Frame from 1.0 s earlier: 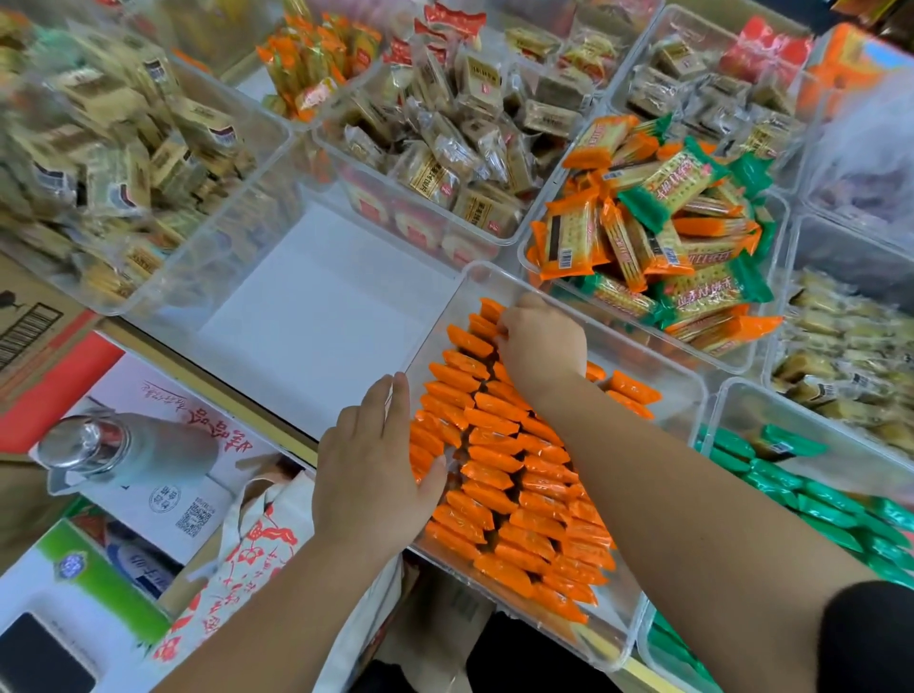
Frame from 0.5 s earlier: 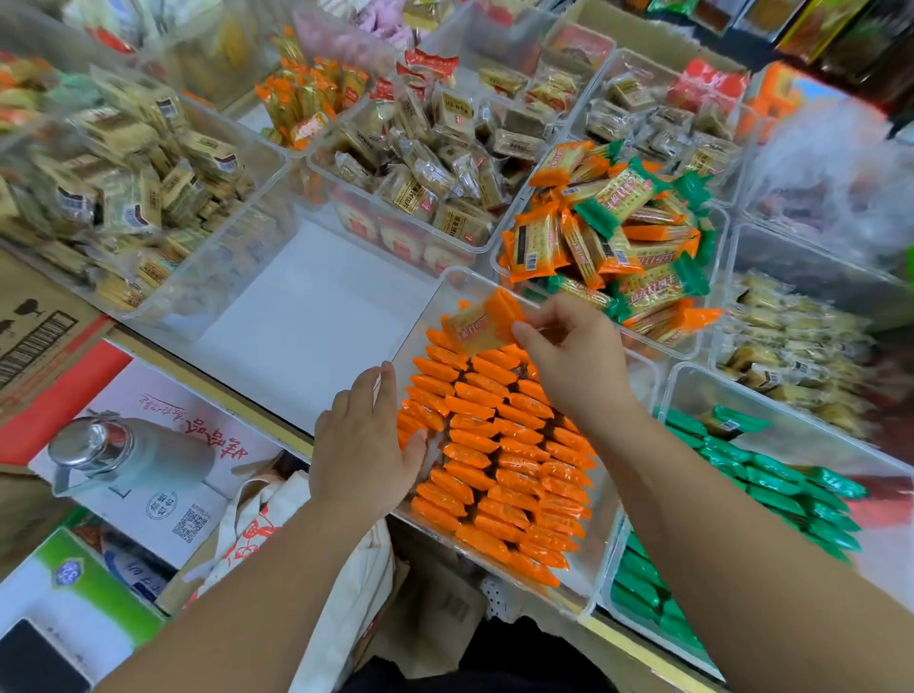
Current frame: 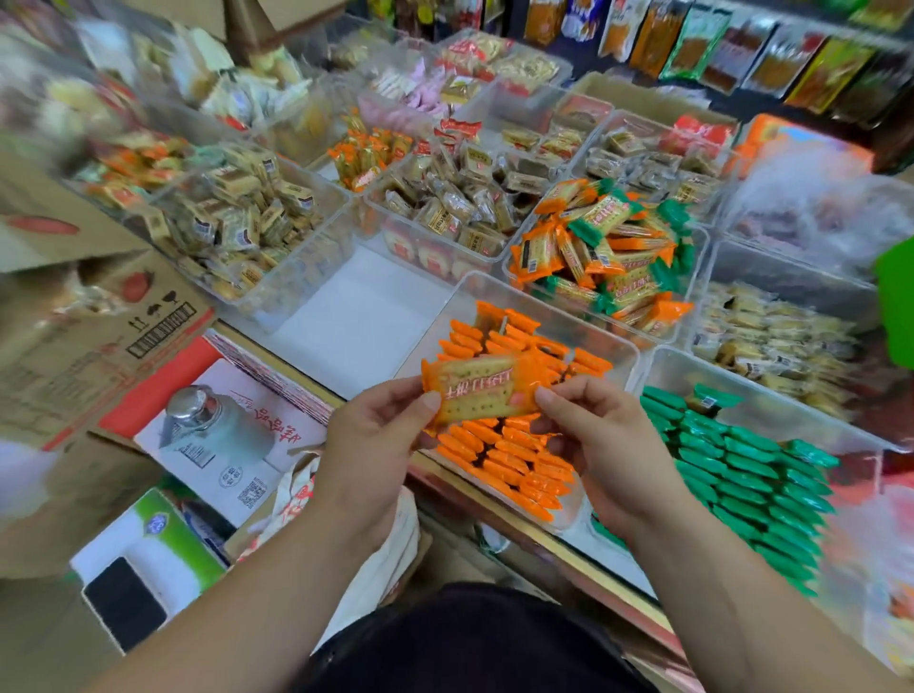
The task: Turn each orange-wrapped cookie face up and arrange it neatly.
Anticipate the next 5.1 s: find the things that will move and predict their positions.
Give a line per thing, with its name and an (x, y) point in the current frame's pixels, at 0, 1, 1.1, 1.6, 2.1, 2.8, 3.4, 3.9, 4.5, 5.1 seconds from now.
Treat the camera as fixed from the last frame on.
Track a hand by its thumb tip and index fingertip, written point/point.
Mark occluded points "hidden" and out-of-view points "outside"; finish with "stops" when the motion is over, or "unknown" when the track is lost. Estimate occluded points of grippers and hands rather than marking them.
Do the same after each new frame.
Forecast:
orange-wrapped cookie packet: (478, 387) (459, 503) (457, 505) (449, 470) (478, 455) (467, 463) (508, 350) (491, 302) (482, 308) hidden
left hand: (426, 401)/(433, 385) (418, 523)/(428, 486) (415, 525)/(430, 491) (378, 488)/(380, 456) (401, 463)/(399, 427) (406, 440)/(411, 464) (461, 367)/(474, 349) (447, 356)/(425, 316) (447, 355)/(427, 312) (447, 364)/(427, 315)
right hand: (535, 396)/(545, 404) (487, 505)/(492, 507) (480, 503)/(484, 508) (515, 474)/(520, 484) (554, 458)/(567, 446) (521, 444)/(557, 460) (544, 343)/(547, 346) (501, 302)/(501, 292) (494, 313)/(494, 319) (500, 296)/(505, 300)

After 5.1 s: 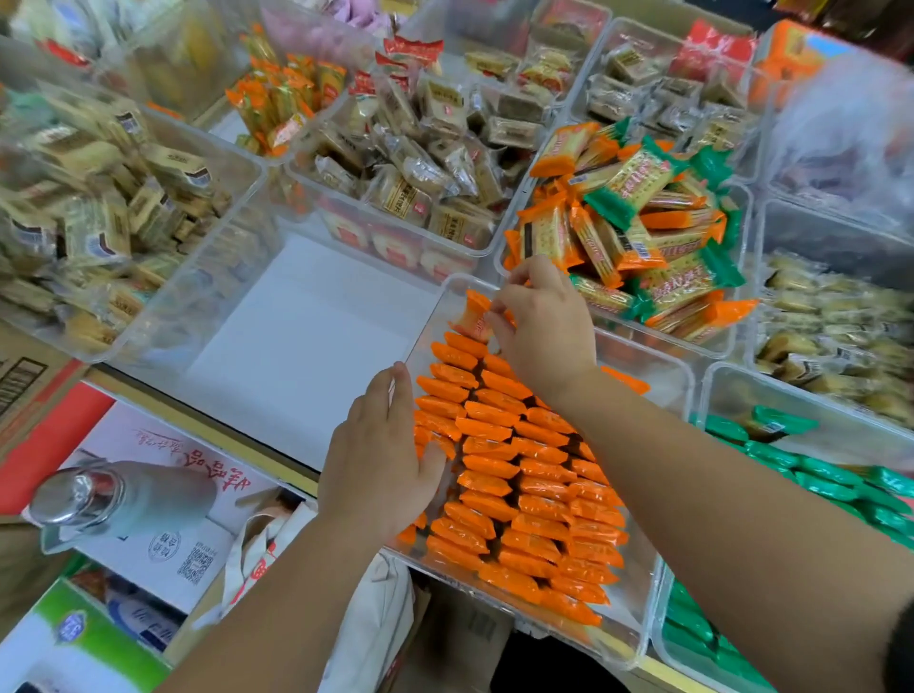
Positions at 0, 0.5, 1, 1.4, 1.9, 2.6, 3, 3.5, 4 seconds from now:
orange-wrapped cookie packet: (477, 314) (561, 424) outside outside outside outside outside (531, 363) (472, 329)
left hand: (436, 426)/(400, 355) (450, 430)/(461, 413) outside outside unknown
right hand: (500, 313)/(508, 318) (637, 422)/(644, 437) outside outside outside outside (751, 679)/outside (574, 356)/(578, 328) (482, 336)/(481, 316)

